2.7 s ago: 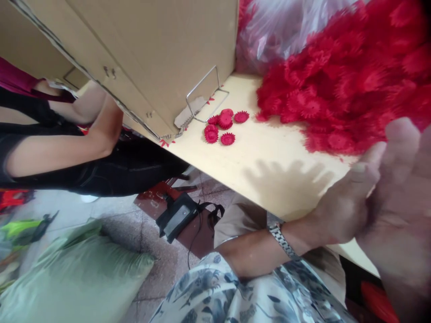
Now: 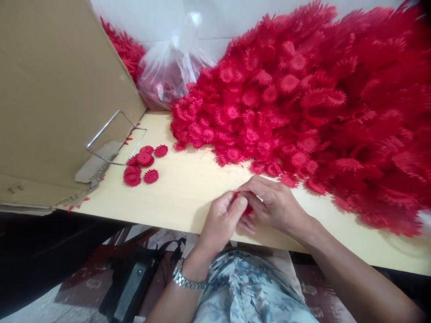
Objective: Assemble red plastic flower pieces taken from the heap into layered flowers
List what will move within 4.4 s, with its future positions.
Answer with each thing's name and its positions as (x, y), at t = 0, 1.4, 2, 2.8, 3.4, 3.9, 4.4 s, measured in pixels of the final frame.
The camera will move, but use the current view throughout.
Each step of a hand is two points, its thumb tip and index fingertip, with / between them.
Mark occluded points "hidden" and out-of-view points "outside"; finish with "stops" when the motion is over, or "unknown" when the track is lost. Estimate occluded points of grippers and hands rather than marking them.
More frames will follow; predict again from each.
stack of red plastic flower pieces: (245, 206) (241, 197) (244, 204) (233, 194) (236, 193) (244, 195) (236, 199)
left hand: (245, 194)/(251, 204) (247, 200)/(255, 192) (245, 196)/(249, 196) (240, 191)/(236, 186) (238, 188)/(239, 182) (230, 186)/(251, 184) (224, 185)/(242, 186)
right hand: (244, 193)/(241, 199) (238, 201)/(240, 201) (265, 175)/(254, 177) outside unknown

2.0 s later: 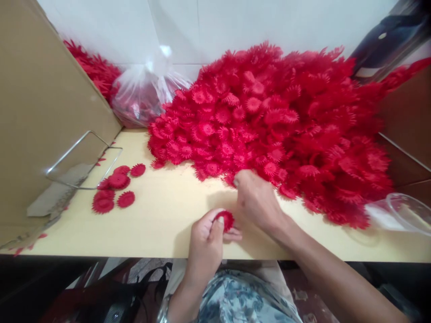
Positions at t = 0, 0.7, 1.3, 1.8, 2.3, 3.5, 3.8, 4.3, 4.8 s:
stack of red plastic flower pieces: (225, 220) (212, 210) (216, 209) (223, 211) (216, 216) (216, 228) (222, 218) (211, 216) (218, 222)
left hand: (224, 212)/(229, 210) (218, 207)/(215, 202) (216, 205)/(218, 198) (210, 202)/(229, 198) (203, 202)/(221, 202) (213, 202)/(215, 226) (219, 206)/(224, 221) (216, 204)/(218, 209) (215, 202)/(221, 223)
right hand: (242, 187)/(233, 190) (390, 214)/(399, 200) unknown

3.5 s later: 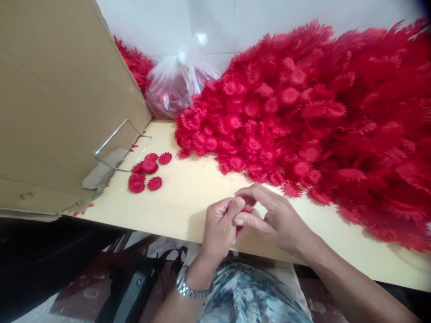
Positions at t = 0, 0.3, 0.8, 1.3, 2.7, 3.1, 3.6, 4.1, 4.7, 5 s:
stack of red plastic flower pieces: (240, 221) (247, 212) (235, 209) (243, 215) (243, 210) (243, 216) (243, 211) (242, 216) (246, 220) (240, 212)
left hand: (239, 195)/(238, 219) (245, 199)/(247, 215) (242, 197)/(241, 203) (241, 195)/(244, 216) (249, 207)/(255, 215) (253, 214)/(253, 205) (249, 209)/(250, 201) (248, 205)/(246, 216) (255, 212)/(254, 213) (248, 205)/(246, 213)
right hand: (240, 211)/(239, 203) (253, 192)/(251, 201) (263, 187)/(252, 177) (252, 192)/(252, 202) (249, 205)/(247, 214) (283, 174)/(275, 181) (271, 186)/(262, 182) (261, 202)/(253, 200) (279, 179)/(274, 184) (289, 173)/(284, 158)

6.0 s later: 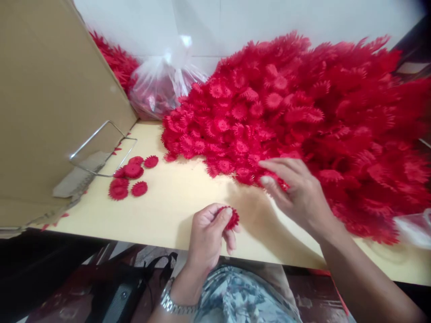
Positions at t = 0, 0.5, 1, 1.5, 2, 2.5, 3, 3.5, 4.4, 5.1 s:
stack of red plastic flower pieces: (230, 217) (232, 221) (228, 217) (231, 226) (226, 216) (229, 227) (228, 217) (233, 221) (235, 224) (227, 213)
left hand: (233, 207)/(233, 219) (236, 213)/(237, 223) (232, 209)/(234, 220) (227, 211)/(231, 234) (232, 212)/(231, 223) (230, 211)/(230, 236) (228, 208)/(234, 218) (230, 211)/(245, 224) (234, 215)/(236, 234) (228, 208)/(231, 218)
right hand: (264, 180)/(259, 166) (249, 191)/(245, 199) (236, 212)/(231, 204) (230, 219)/(236, 234) (277, 173)/(276, 159) (225, 228)/(228, 224) (277, 170)/(273, 158) (232, 217)/(229, 222) (233, 211)/(234, 220) (239, 199)/(235, 189)

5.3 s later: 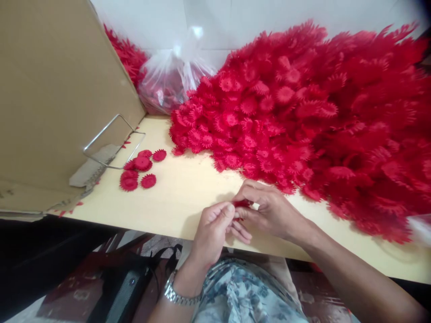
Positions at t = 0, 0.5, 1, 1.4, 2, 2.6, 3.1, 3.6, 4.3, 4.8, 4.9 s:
stack of red plastic flower pieces: (240, 206) (242, 214) (235, 209) (245, 210) (235, 207) (233, 218) (234, 228) (229, 214) (234, 216) (223, 207) (225, 214)
left hand: (240, 203)/(243, 217) (244, 209)/(246, 222) (235, 204)/(241, 216) (243, 210)/(252, 220) (244, 211)/(243, 209) (231, 202)/(230, 224) (241, 215)/(241, 229) (235, 206)/(231, 222) (239, 212)/(238, 224) (229, 200)/(225, 217) (230, 201)/(225, 221)
right hand: (234, 208)/(235, 210) (243, 205)/(237, 214) (275, 162)/(268, 153) (238, 212)/(239, 217) (241, 205)/(244, 216) (249, 209)/(250, 214) (261, 183)/(261, 189) (261, 188)/(253, 184) (264, 171)/(259, 173) (250, 191)/(241, 189) (239, 204)/(235, 204)

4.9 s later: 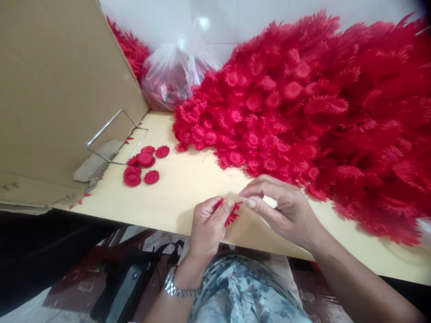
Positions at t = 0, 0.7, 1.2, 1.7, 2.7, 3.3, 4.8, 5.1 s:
stack of red plastic flower pieces: (229, 211) (232, 212) (236, 218) (235, 211) (242, 215) (235, 216) (232, 215) (230, 213)
left hand: (235, 198)/(229, 218) (240, 204)/(241, 208) (233, 200)/(234, 224) (238, 208)/(241, 211) (239, 210)/(241, 227) (236, 201)/(230, 223) (230, 201)/(231, 219) (231, 202)/(228, 216)
right hand: (244, 201)/(240, 201) (296, 153)/(290, 143) (236, 216)/(240, 214) (299, 157)/(292, 157) (261, 185)/(261, 191) (243, 208)/(244, 209) (244, 206)/(241, 216) (246, 206)/(241, 215)

